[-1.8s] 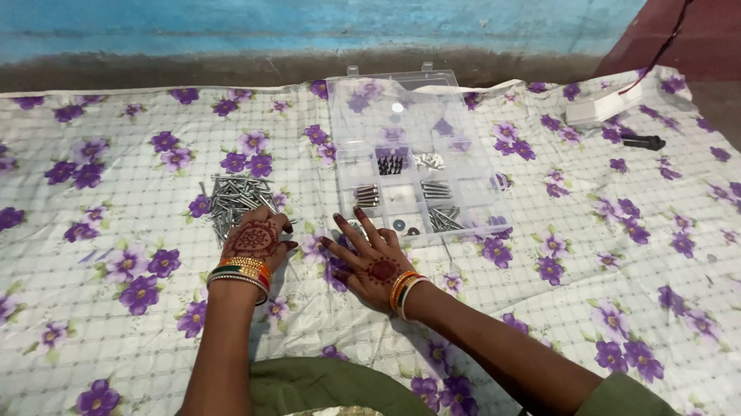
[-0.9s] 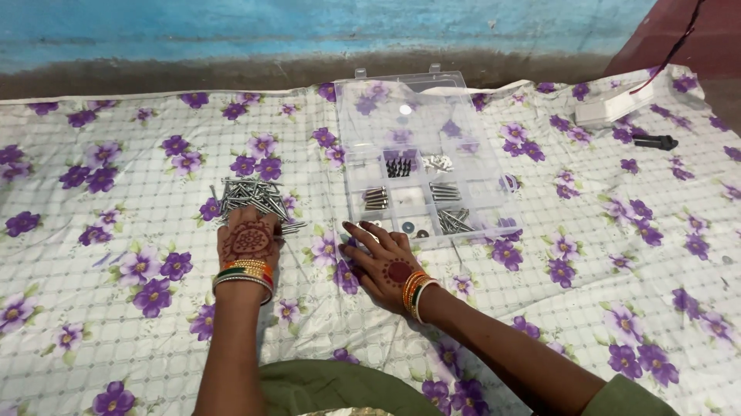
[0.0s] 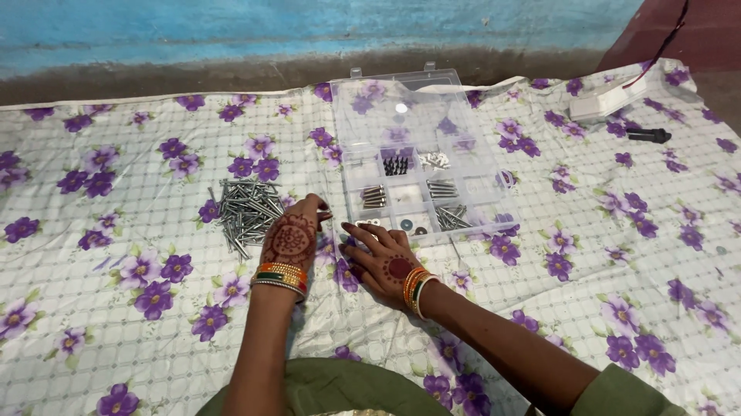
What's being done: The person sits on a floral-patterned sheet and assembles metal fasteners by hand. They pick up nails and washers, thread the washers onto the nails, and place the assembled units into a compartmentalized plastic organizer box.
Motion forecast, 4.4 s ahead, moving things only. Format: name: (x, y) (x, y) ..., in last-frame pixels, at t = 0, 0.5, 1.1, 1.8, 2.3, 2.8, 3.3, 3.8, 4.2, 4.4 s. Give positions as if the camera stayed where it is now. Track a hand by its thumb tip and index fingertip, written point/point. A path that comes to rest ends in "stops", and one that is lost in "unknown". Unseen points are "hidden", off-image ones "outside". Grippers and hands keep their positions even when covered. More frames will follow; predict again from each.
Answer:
long silver nail: (323, 213) (338, 215) (340, 216) (345, 219) (342, 220) (345, 217) (346, 202) (348, 196) (355, 204) (368, 204)
left hand: (312, 217)/(318, 210) (322, 220)/(332, 214) (327, 216)/(334, 210) (332, 217)/(335, 216) (335, 222)/(334, 214) (333, 215)/(334, 210) (322, 210)/(334, 196) (320, 211)/(333, 191) (336, 211)/(341, 200) (354, 213)/(358, 198)

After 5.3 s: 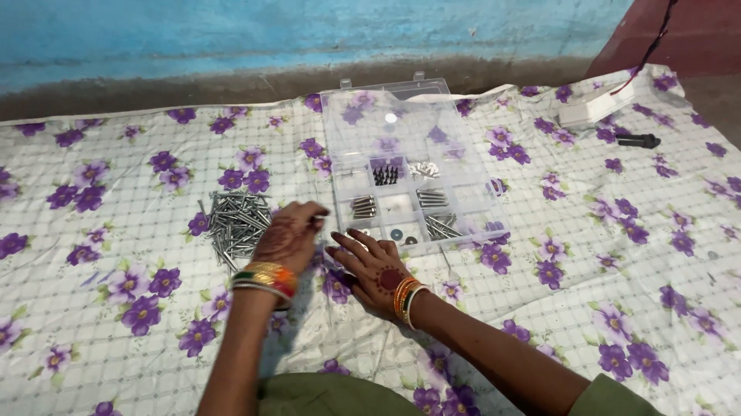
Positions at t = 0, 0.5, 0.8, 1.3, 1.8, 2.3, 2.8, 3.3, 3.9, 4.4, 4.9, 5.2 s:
long silver nail: hidden hidden hidden hidden hidden (304, 224) (320, 237) (340, 244) (348, 254) stops
left hand: (318, 222)/(326, 214) (270, 253)/(269, 240) (271, 246)/(269, 232) (270, 250)/(272, 237) (268, 253)/(263, 238) (294, 231)/(299, 220) (308, 240)/(314, 230) (328, 257)/(340, 231) (332, 263)/(341, 251) stops
right hand: (353, 284)/(330, 249) (353, 283)/(330, 250) (352, 282)/(331, 249) (351, 281)/(331, 252) (352, 284)/(331, 251) (352, 283)/(329, 250) (355, 284)/(335, 251) (357, 263)/(348, 245) (363, 257)/(358, 248) stops

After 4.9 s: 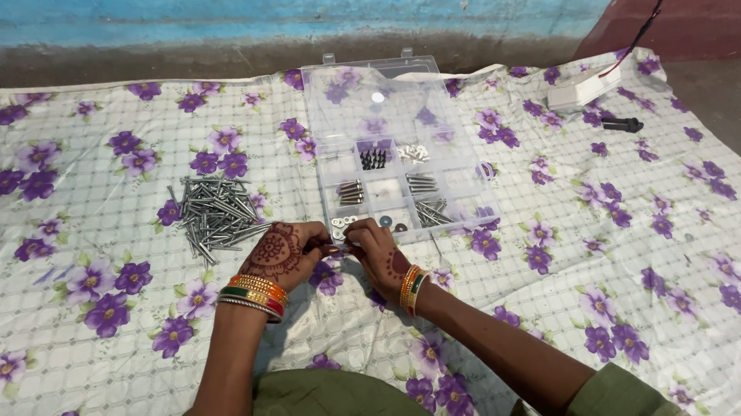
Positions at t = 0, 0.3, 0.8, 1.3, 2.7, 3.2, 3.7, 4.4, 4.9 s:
long silver nail: (339, 245) (339, 245) (339, 247) (337, 246) (343, 237) (323, 219) (335, 212) (417, 178) hidden
left hand: (319, 252)/(327, 243) (319, 252)/(327, 243) (320, 253)/(327, 242) (320, 253)/(326, 240) (331, 245)/(328, 231) (317, 227)/(317, 215) (323, 223)/(321, 210) (324, 220)/(321, 199) (221, 228)/(236, 202)
right hand: (353, 250)/(348, 237) (355, 250)/(350, 240) (357, 251)/(351, 244) (352, 255)/(348, 238) (346, 250)/(346, 227) (332, 238)/(322, 202) (349, 223)/(339, 200) (429, 182)/(425, 172) (324, 250)/(307, 218)

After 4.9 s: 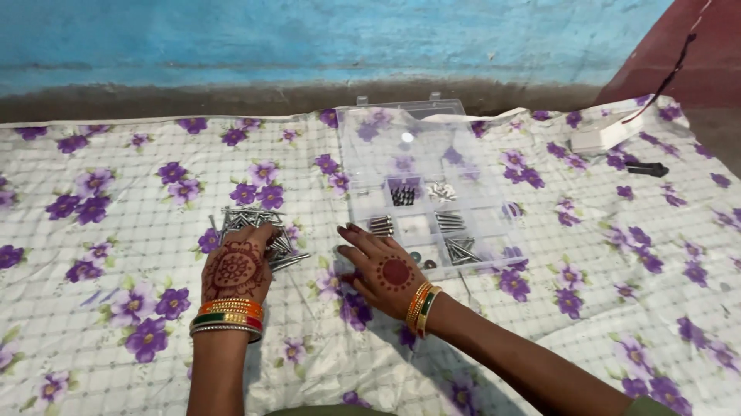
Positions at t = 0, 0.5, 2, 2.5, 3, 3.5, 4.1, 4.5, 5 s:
long silver nail: hidden hidden (295, 283) (313, 253) (332, 260) (337, 261) (342, 262) stops
left hand: (260, 256)/(275, 232) (267, 269)/(269, 263) (278, 278)/(265, 254) (298, 255)/(307, 249) (322, 272)/(330, 261) (323, 265)/(337, 253) stops
right hand: (355, 280)/(340, 249) (342, 283)/(338, 253) (344, 284)/(342, 257) (349, 289)/(340, 254) (348, 277)/(341, 246) (364, 270)/(348, 256) (358, 267)/(355, 258) (357, 269)/(349, 253) (353, 265)/(352, 253)

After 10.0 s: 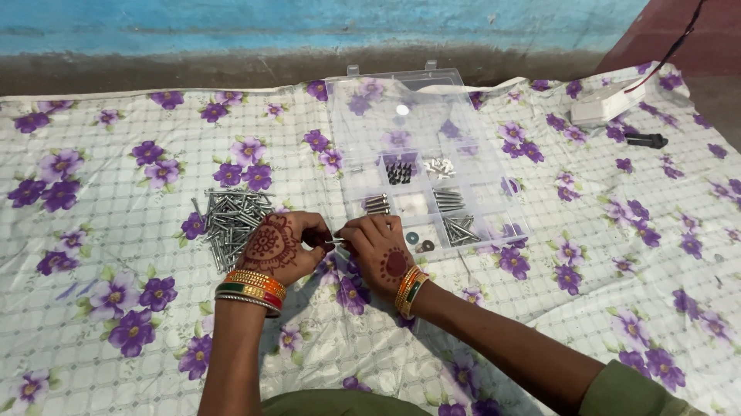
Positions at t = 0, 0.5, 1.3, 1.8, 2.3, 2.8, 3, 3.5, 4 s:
long silver nail: (335, 240) (352, 240) hidden hidden hidden hidden hidden hidden hidden
long silver nail: hidden hidden hidden (294, 264) (294, 265) (303, 261) (317, 251) (335, 258) (341, 261)
left hand: (325, 254)/(328, 243) (348, 250)/(347, 236) (321, 235)/(321, 220) (293, 278)/(278, 266) (293, 274)/(276, 254) (297, 277)/(285, 269) (310, 269)/(301, 258) (320, 264)/(327, 255) (321, 263)/(331, 257)
right hand: (355, 248)/(342, 232) (364, 252)/(358, 240) (439, 228)/(435, 209) (347, 289)/(325, 266) (337, 289)/(321, 260) (337, 293)/(321, 266) (344, 291)/(324, 263) (355, 265)/(344, 249) (352, 265)/(351, 252)

